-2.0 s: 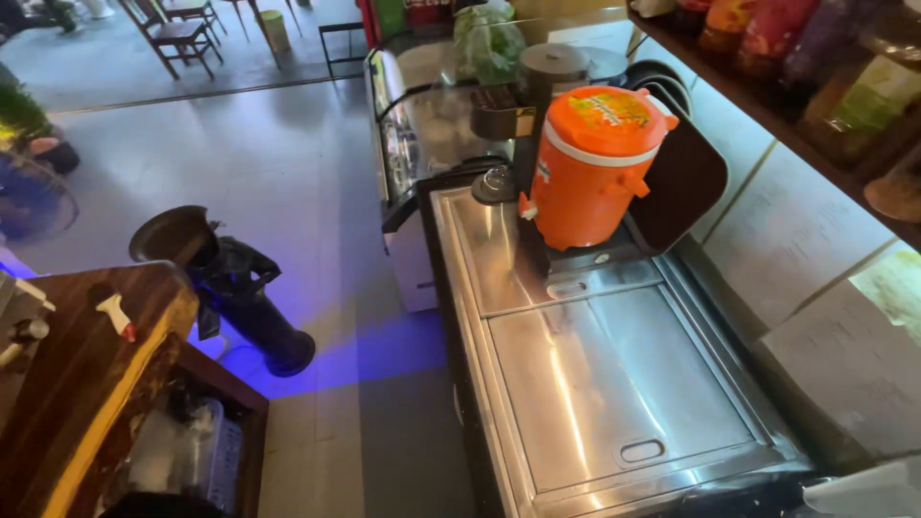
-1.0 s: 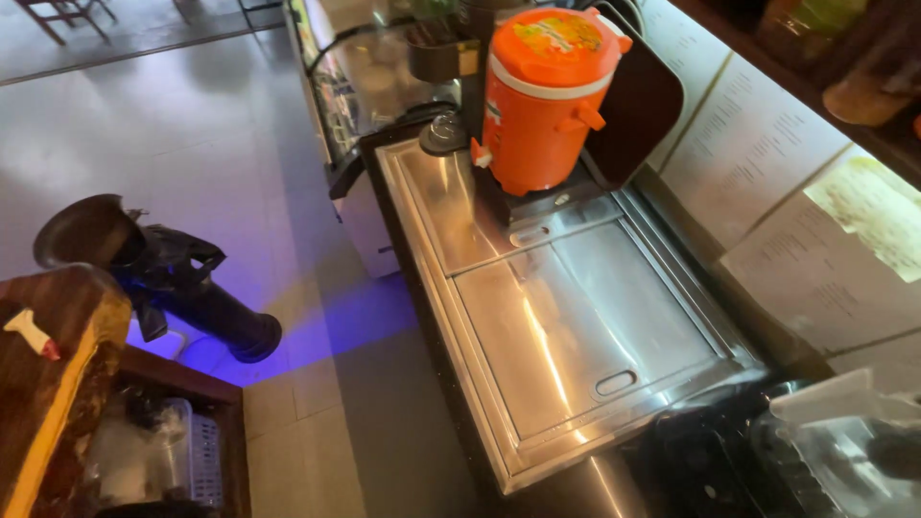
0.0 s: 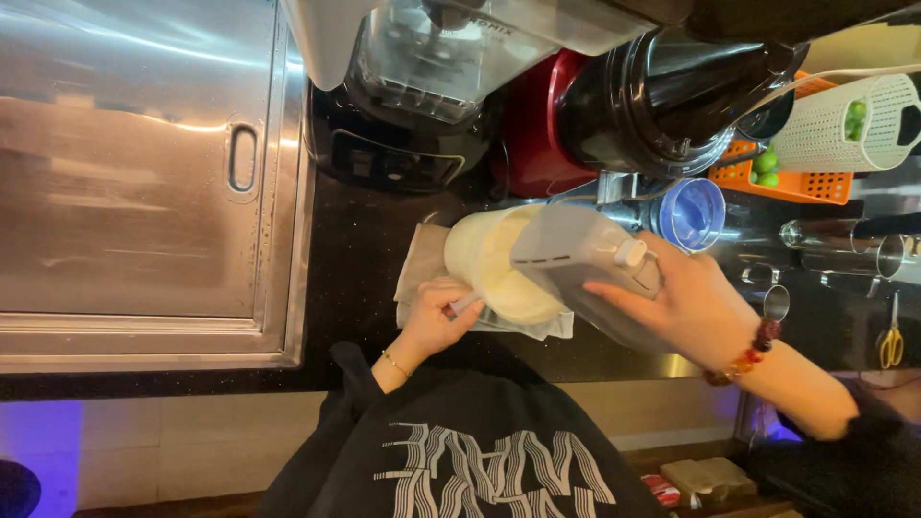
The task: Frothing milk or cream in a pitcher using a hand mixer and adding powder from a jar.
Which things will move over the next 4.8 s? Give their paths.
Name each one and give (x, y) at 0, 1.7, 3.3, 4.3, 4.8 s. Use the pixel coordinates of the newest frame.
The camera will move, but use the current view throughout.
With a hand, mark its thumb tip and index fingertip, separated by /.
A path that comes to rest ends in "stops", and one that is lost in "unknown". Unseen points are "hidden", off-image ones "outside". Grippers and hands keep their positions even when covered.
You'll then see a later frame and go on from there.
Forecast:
grey electric hand mixer: (590, 269) (597, 278) hidden (597, 324) (587, 335)
right hand: (591, 299)/(620, 262) (609, 299)/(615, 261) (491, 218)/(480, 184) (597, 376)/(611, 336) (586, 386)/(600, 350)

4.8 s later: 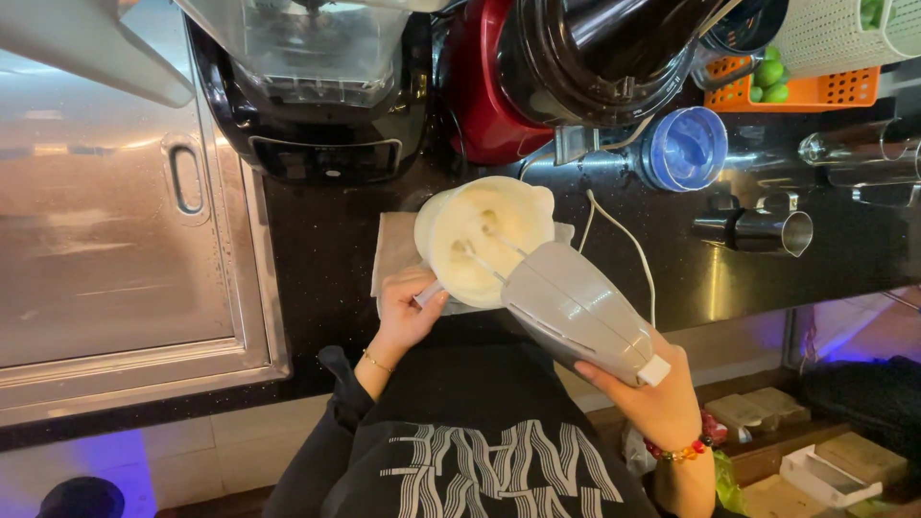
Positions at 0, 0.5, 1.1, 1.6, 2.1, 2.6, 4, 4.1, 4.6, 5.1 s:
grey electric hand mixer: (580, 312) (584, 303) (607, 303) (549, 258) (505, 250) (539, 246) (585, 233) stops
white plastic pitcher: (482, 242) (482, 241) (482, 245) (461, 242) (458, 237) (480, 244) (481, 227) stops
clear powder jar with pink label: hidden hidden hidden hidden hidden hidden outside outside outside (780, 339)
black jar lid: hidden hidden hidden hidden hidden hidden outside outside outside (876, 286)
left hand: (448, 292)/(445, 288) (450, 292)/(446, 290) (451, 297)/(446, 294) (453, 295)/(447, 294) (455, 293)/(444, 298) (438, 285)/(419, 269) unknown
right hand: (583, 368)/(595, 327) (591, 359)/(605, 309) (622, 361)/(635, 310) (581, 280)/(584, 279) (516, 296)/(536, 229) (566, 319)/(594, 209) outside outside outside (855, 327)/(870, 272)

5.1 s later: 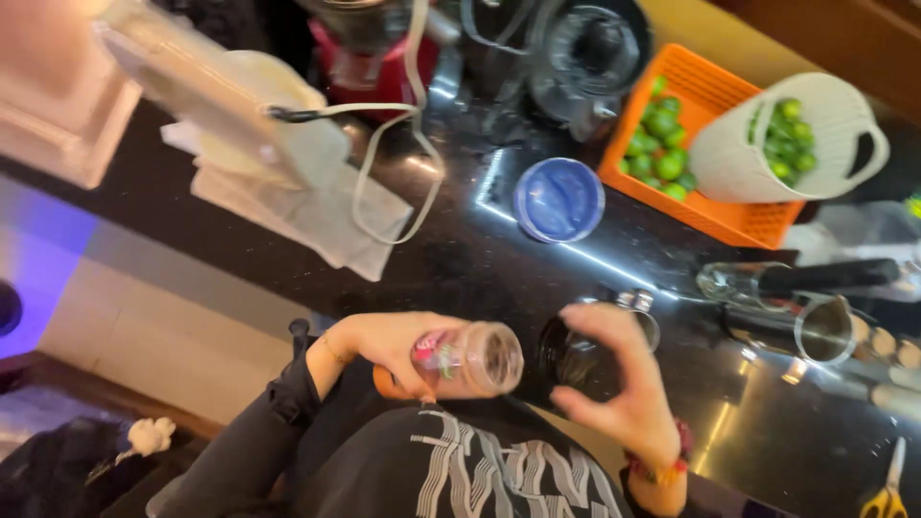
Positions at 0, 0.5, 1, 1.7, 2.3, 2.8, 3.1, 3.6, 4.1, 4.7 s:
clear powder jar with pink label: (453, 361) (256, 285) (133, 258) (165, 235) (137, 244) (125, 237) (125, 235) (167, 232) (190, 219) (216, 226)
black jar lid: (583, 357) (428, 254) stops
long metal spoon: hidden hidden hidden hidden hidden (95, 235) (103, 228) (191, 229) (254, 221) (263, 197)
left hand: (428, 406)/(482, 356) (269, 296)/(257, 233) (175, 237)/(129, 188) (169, 254)/(168, 187) (147, 251)/(146, 187) (146, 241)/(136, 179) (147, 244)/(135, 178) (188, 244)/(169, 183) (215, 244)/(195, 178) (218, 258)/(218, 194)
right hand: (545, 396)/(562, 324) (401, 286)/(439, 254) (144, 282)/(131, 255) (207, 283)/(189, 266) (138, 276)/(95, 239) (134, 272)/(85, 228) (131, 251)/(102, 225) (238, 217)/(259, 224) (299, 212)/(317, 230) (283, 231)/(296, 232)

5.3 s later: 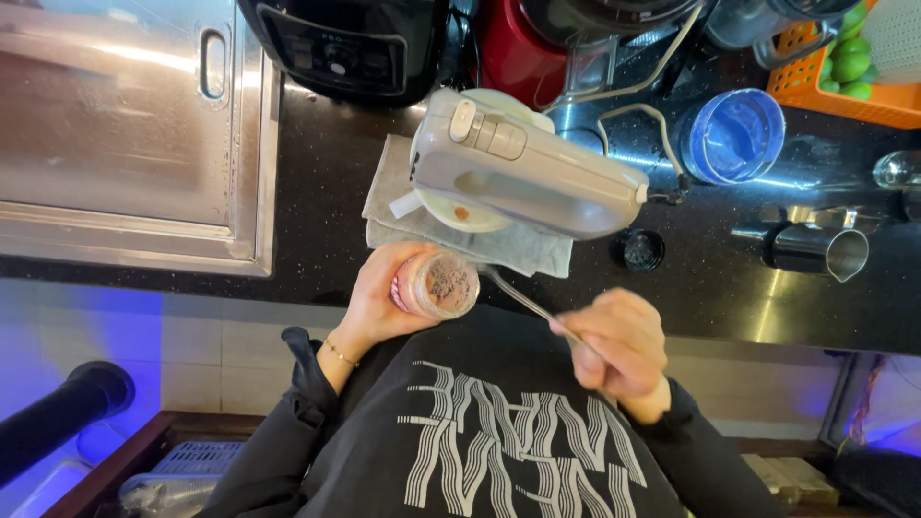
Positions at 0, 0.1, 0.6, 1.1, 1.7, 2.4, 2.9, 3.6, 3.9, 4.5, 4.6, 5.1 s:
grey electric hand mixer: (525, 167) (525, 167) (525, 167) (525, 167) (525, 167) (525, 167) (525, 167) (525, 167) (525, 167) (525, 167) (476, 137) (503, 158)
white plastic pitcher: (472, 194) (472, 194) (472, 194) (472, 194) (472, 194) (472, 194) (472, 194) (472, 194) (472, 194) (460, 157) (453, 161) (430, 163)
clear powder jar with pink label: (433, 285) (436, 289) (451, 304) (488, 293) (528, 304) (857, 359) outside outside hidden hidden hidden hidden
black jar lid: (639, 250) (639, 250) (639, 250) (613, 271) (598, 315) (849, 360) outside hidden hidden hidden hidden hidden
long metal spoon: (540, 309) (507, 313) hidden hidden hidden hidden hidden hidden hidden hidden hidden hidden
left hand: (445, 312)/(427, 250) (448, 314)/(430, 252) (458, 326)/(452, 263) (480, 316)/(489, 255) (511, 342)/(550, 297) (676, 371)/(725, 283) (383, 248)/(391, 249) (363, 212)/(342, 175) (370, 182)/(361, 141) (407, 189)/(411, 197) (411, 191)/(417, 197) (408, 191)/(403, 198)
right hand: (569, 332)/(566, 328) (554, 330)/(547, 327) (629, 277)/(684, 276) (600, 278)/(677, 251) (595, 356)/(594, 289) (800, 337)/(880, 344) outside (616, 297)/(634, 295) (522, 254)/(527, 249) (542, 169)/(630, 116) (459, 146)/(515, 76) (485, 192)/(499, 167)

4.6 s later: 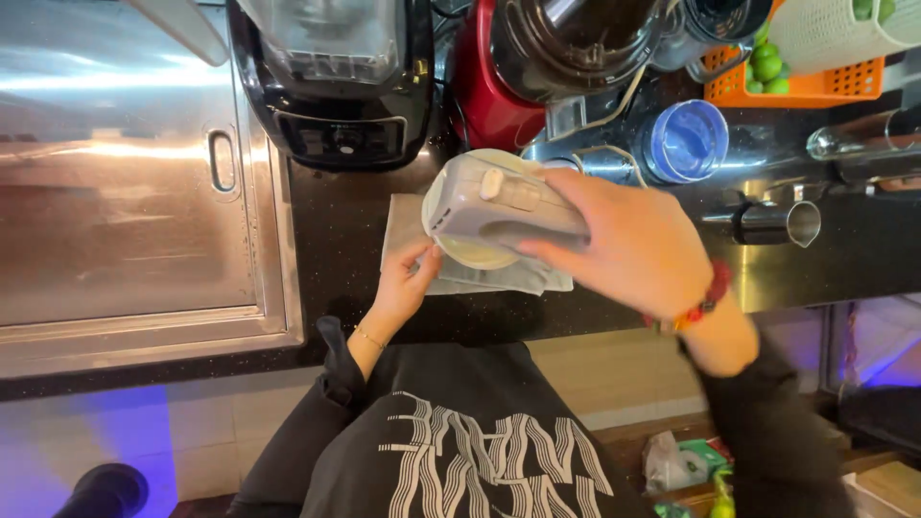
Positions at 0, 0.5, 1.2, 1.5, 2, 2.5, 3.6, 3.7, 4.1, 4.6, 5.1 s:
grey electric hand mixer: (518, 209) (531, 214) (538, 220) (520, 226) (584, 252) (589, 300) (532, 253) (545, 224) (521, 250) (561, 222) (550, 262)
white plastic pitcher: (472, 216) (451, 221) (447, 217) (441, 221) (462, 216) (476, 215) (465, 218) stops
left hand: (438, 249)/(442, 253) (441, 253)/(435, 258) (441, 254)/(432, 262) (441, 253)/(432, 262) (441, 253)/(433, 262) (440, 256)/(436, 257) (458, 272)/(448, 251) (458, 272)/(448, 253) (459, 269)/(447, 253) stops
right hand: (527, 232)/(559, 163) (536, 256)/(539, 229) (547, 257)/(556, 239) (533, 261)/(533, 236) (584, 287)/(598, 278) (586, 353)/(590, 336) (552, 277)/(546, 228) (560, 261)/(552, 211) (547, 282)/(534, 243) (572, 268)/(575, 247) (557, 291)/(571, 276)

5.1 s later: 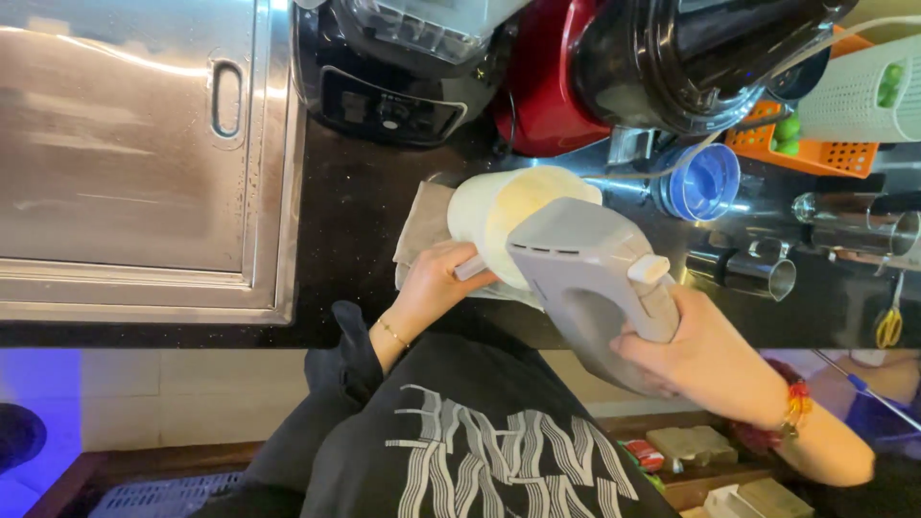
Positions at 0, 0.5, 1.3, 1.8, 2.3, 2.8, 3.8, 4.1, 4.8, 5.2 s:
grey electric hand mixer: (593, 288) (604, 234) (598, 233) (605, 278) (621, 245) (622, 310) (593, 258) (592, 253) (604, 254) (633, 300)
right hand: (618, 328)/(631, 314) (623, 295)/(642, 285) (634, 277)/(622, 241) (633, 313)/(651, 299) (635, 303)/(652, 297) (626, 361)/(637, 338) (628, 292)/(628, 236) (628, 281)/(615, 230) (636, 288)/(639, 251) (650, 344)/(655, 331)

